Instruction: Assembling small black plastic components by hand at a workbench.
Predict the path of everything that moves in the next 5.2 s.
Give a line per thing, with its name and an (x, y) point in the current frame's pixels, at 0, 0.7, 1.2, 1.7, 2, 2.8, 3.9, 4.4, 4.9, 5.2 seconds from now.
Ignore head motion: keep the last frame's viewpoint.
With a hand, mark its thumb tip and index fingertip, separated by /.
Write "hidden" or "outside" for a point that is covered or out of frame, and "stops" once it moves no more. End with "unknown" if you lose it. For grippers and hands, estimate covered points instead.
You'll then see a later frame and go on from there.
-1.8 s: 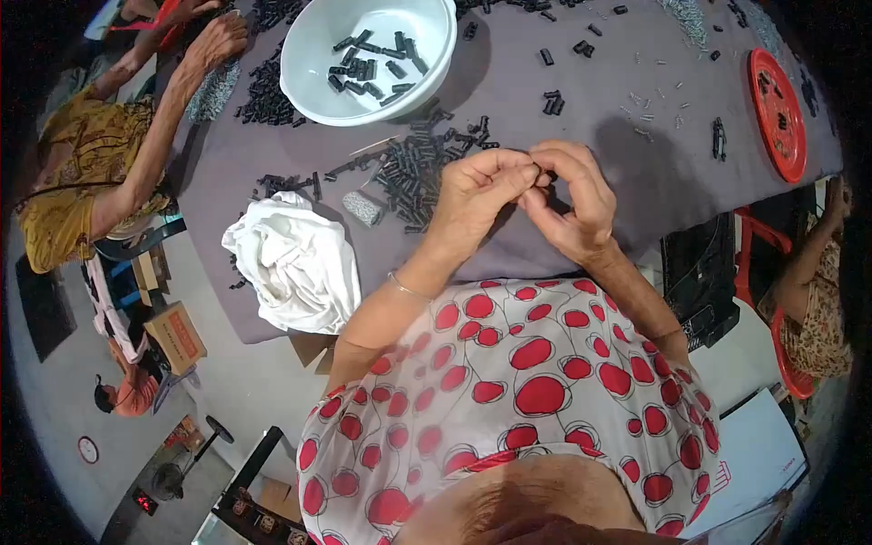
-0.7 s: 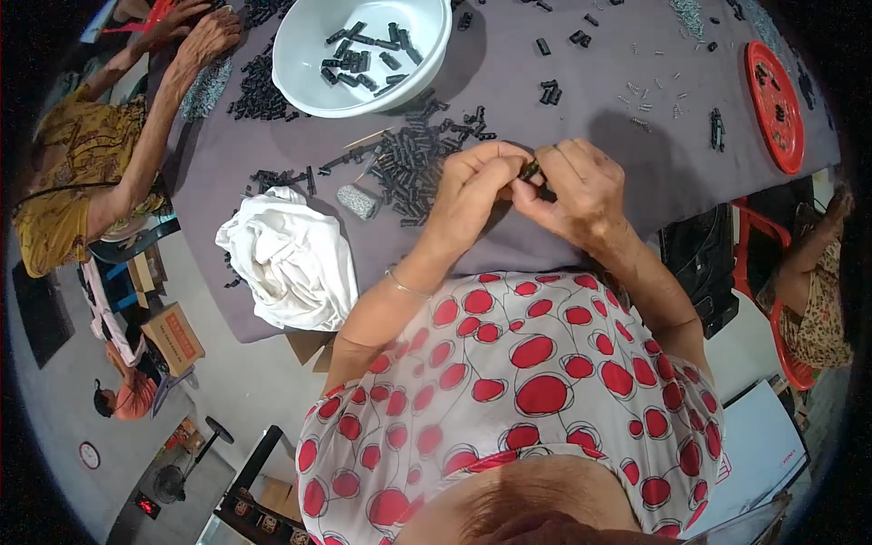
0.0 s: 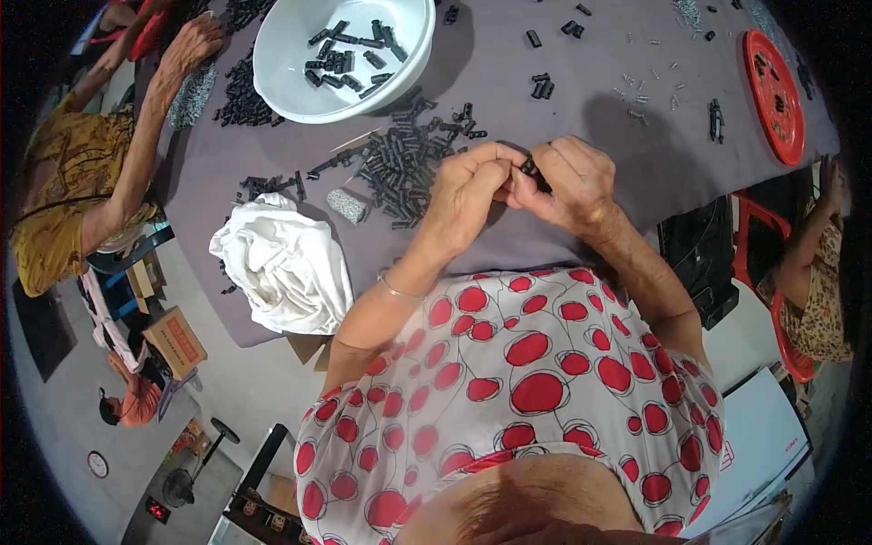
black plastic component: (529, 166) (527, 163) (547, 176) (531, 136) hidden hidden hidden hidden hidden hidden
black plastic sleeve: hidden hidden hidden hidden hidden (536, 112) (534, 162) (536, 175) (536, 149) (531, 155)
small metal spring: hidden hidden hidden hidden hidden hidden hidden hidden (570, 133) (543, 155)
left hand: (501, 161)/(524, 172) (503, 160)/(523, 165) (535, 176)/(541, 185) (544, 212)/(542, 199) (550, 219)/(544, 196) (509, 151)/(513, 139) (515, 161)/(524, 151) (522, 177)/(534, 170) (515, 154)/(523, 147) (517, 161)/(525, 154)
right hand: (527, 173)/(539, 164) (527, 169)/(538, 162) (554, 189)/(542, 169) (555, 137)/(546, 117) outside (545, 124)/(541, 96) (547, 167)/(547, 153) (635, 107)/(638, 102) (587, 137)/(595, 132) (554, 161)/(559, 152)

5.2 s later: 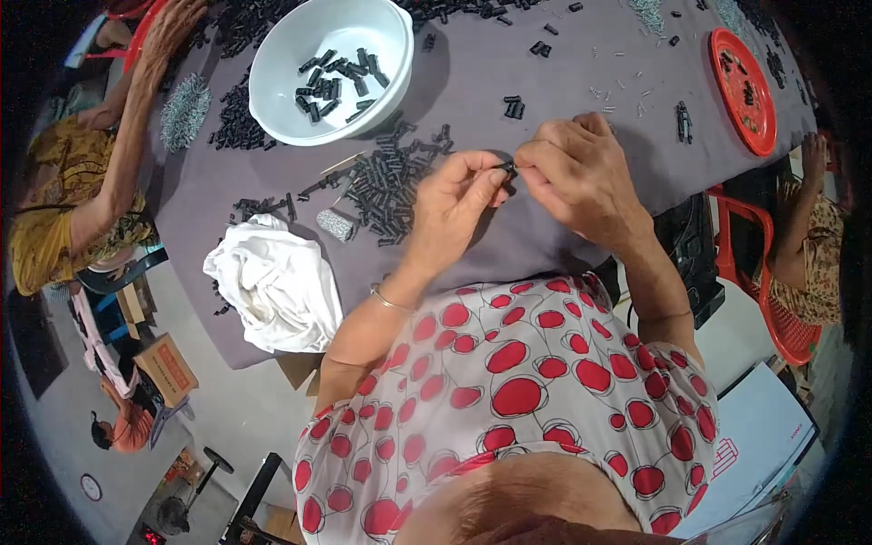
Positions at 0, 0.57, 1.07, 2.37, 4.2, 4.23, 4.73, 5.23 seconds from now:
black plastic sleeve: (505, 169) (527, 202) (555, 261) (492, 155) (497, 162) (497, 162) (498, 162) (499, 169)
black plastic plunger: hidden hidden (449, 130) (516, 144) hidden hidden hidden hidden
left hand: (493, 175)/(500, 168) (514, 201)/(526, 198) (547, 262)/(551, 263) (477, 157)/(492, 157) (487, 165)/(495, 169) (485, 164)/(494, 167) (478, 167)/(493, 165) (482, 172)/(499, 167)
right hand: (527, 173)/(531, 163) (546, 152)/(541, 141) (466, 136)/(449, 123) (525, 137)/(517, 126) (513, 160)/(511, 151) (511, 162)/(509, 150) (497, 182)/(502, 147) (502, 180)/(506, 152)

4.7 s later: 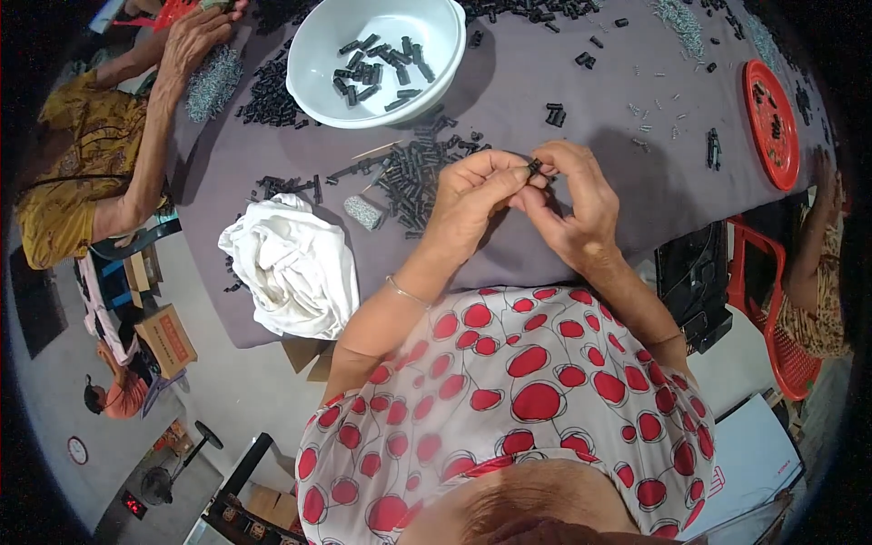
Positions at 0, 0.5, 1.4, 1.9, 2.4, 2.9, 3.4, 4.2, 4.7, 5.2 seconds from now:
black plastic sleeve: (534, 168) (535, 175) (530, 168) (532, 175) (527, 183) (530, 181) (534, 182) (546, 184) (522, 132) hidden
left hand: (514, 171)/(529, 171) (517, 176)/(534, 173) (520, 171)/(527, 170) (523, 178)/(530, 182) (505, 164)/(519, 166) (503, 167)/(518, 169) (508, 170)/(521, 169) (537, 180)/(540, 192) (549, 195)/(556, 202) (561, 216)/(558, 208)
right hand: (530, 187)/(541, 154) (535, 186)/(544, 159) (526, 191)/(536, 153) (527, 195)/(544, 185) (532, 188)/(543, 186) (534, 186)/(547, 188) (535, 187)/(549, 191) (545, 197)/(542, 172) (537, 139)/(529, 122) (537, 63)/(534, 49)

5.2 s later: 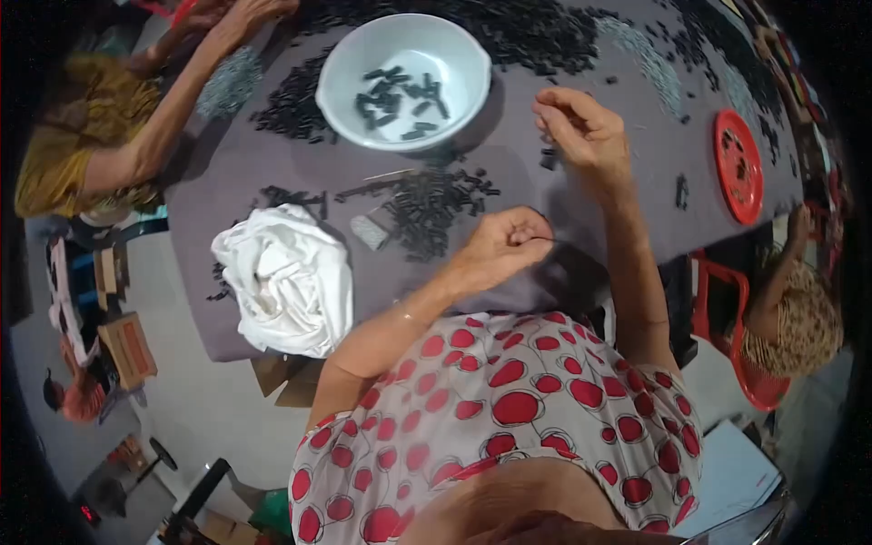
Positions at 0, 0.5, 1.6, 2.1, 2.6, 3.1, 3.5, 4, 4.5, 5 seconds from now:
black plastic sleeve: hidden hidden (558, 177) (551, 197) (542, 230) (537, 223) (536, 226) (539, 208) (542, 210) (552, 234)
small metal spring: hidden hidden hidden hidden hidden hidden (613, 160) (553, 210) hidden hidden
left hand: (550, 250)/(548, 243) (552, 276)/(548, 255) (544, 267)/(545, 255) (534, 226)/(534, 215) (529, 229)/(532, 222) (524, 221)/(528, 219) (522, 228)/(525, 222) (524, 206)/(527, 204) (525, 208)/(532, 208) (540, 228)/(550, 226)
right hand: (547, 115)/(544, 103) (546, 183)/(543, 169) (558, 192)/(565, 170) (557, 211)/(559, 187) (544, 241)/(545, 214) (634, 167)/(635, 162) (618, 160)/(618, 158) (563, 214)/(568, 208) (558, 216)/(561, 200) (560, 241)/(559, 224)

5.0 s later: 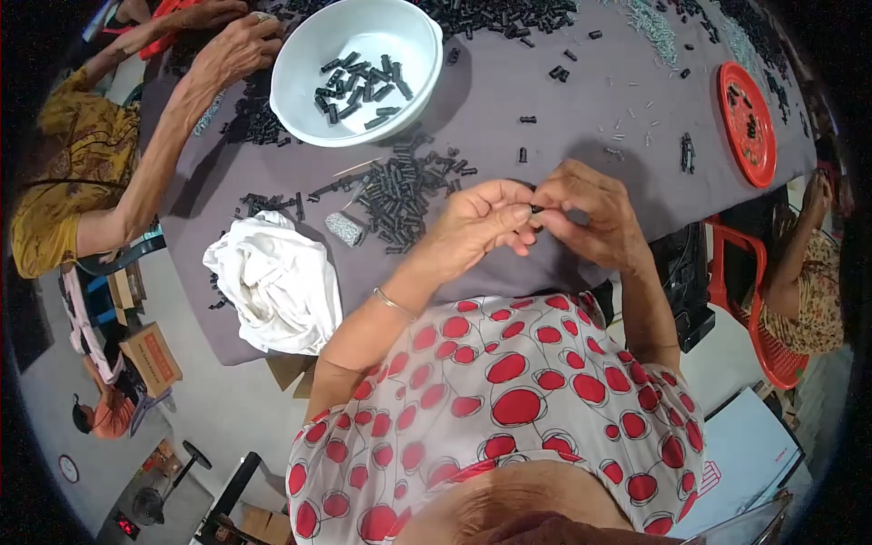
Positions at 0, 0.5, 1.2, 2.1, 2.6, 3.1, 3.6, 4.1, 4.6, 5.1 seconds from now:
black plastic sleeve: (535, 210) (542, 218) (512, 176) (515, 175) (514, 176) (512, 175) (512, 175) (514, 180) (512, 189) (512, 188)
left hand: (522, 204)/(535, 200) (527, 216)/(538, 215) (497, 179)/(511, 178) (498, 179)/(510, 176) (498, 180)/(509, 175) (498, 180)/(509, 176) (495, 180)/(509, 178) (494, 180)/(509, 179) (501, 186)/(511, 185) (504, 193)/(512, 191)
right hand: (545, 217)/(542, 198) (539, 170)/(529, 154) (538, 158)/(536, 148) (532, 178)/(533, 168) (529, 182)/(530, 171) (529, 181)/(523, 171) (518, 195)/(521, 170) (510, 193)/(526, 167) (507, 202)/(516, 175) (507, 212)/(514, 182)

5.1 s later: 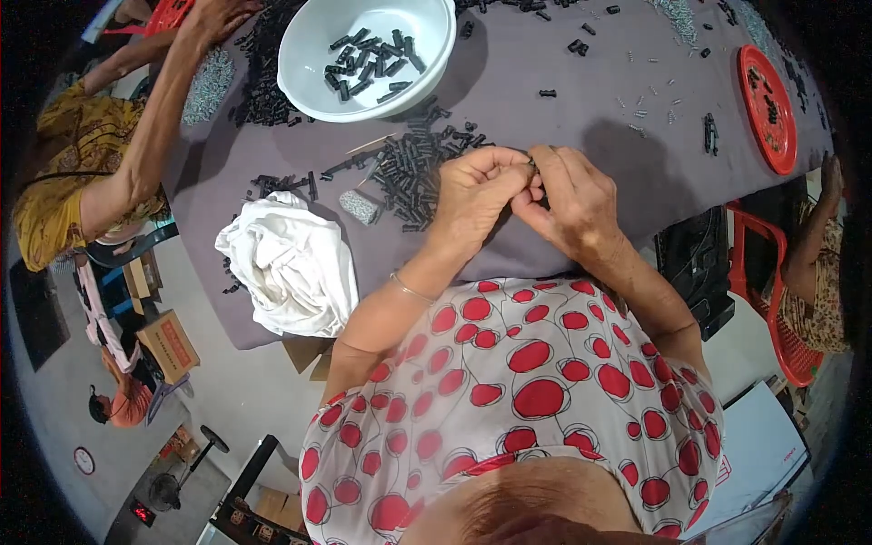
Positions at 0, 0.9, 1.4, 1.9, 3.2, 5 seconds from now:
black plastic sleeve: (531, 163) (533, 168) (532, 168) (533, 165) (501, 82) hidden
left hand: (524, 169)/(532, 167) (504, 163)/(520, 160) (503, 166)/(518, 161) (513, 159)/(523, 158) (539, 178)/(541, 176) (558, 234)/(557, 224)
right hand: (527, 189)/(534, 158) (527, 175)/(541, 161) (524, 178)/(538, 162) (531, 170)/(538, 157) (519, 93)/(505, 69) (524, 90)/(524, 42)

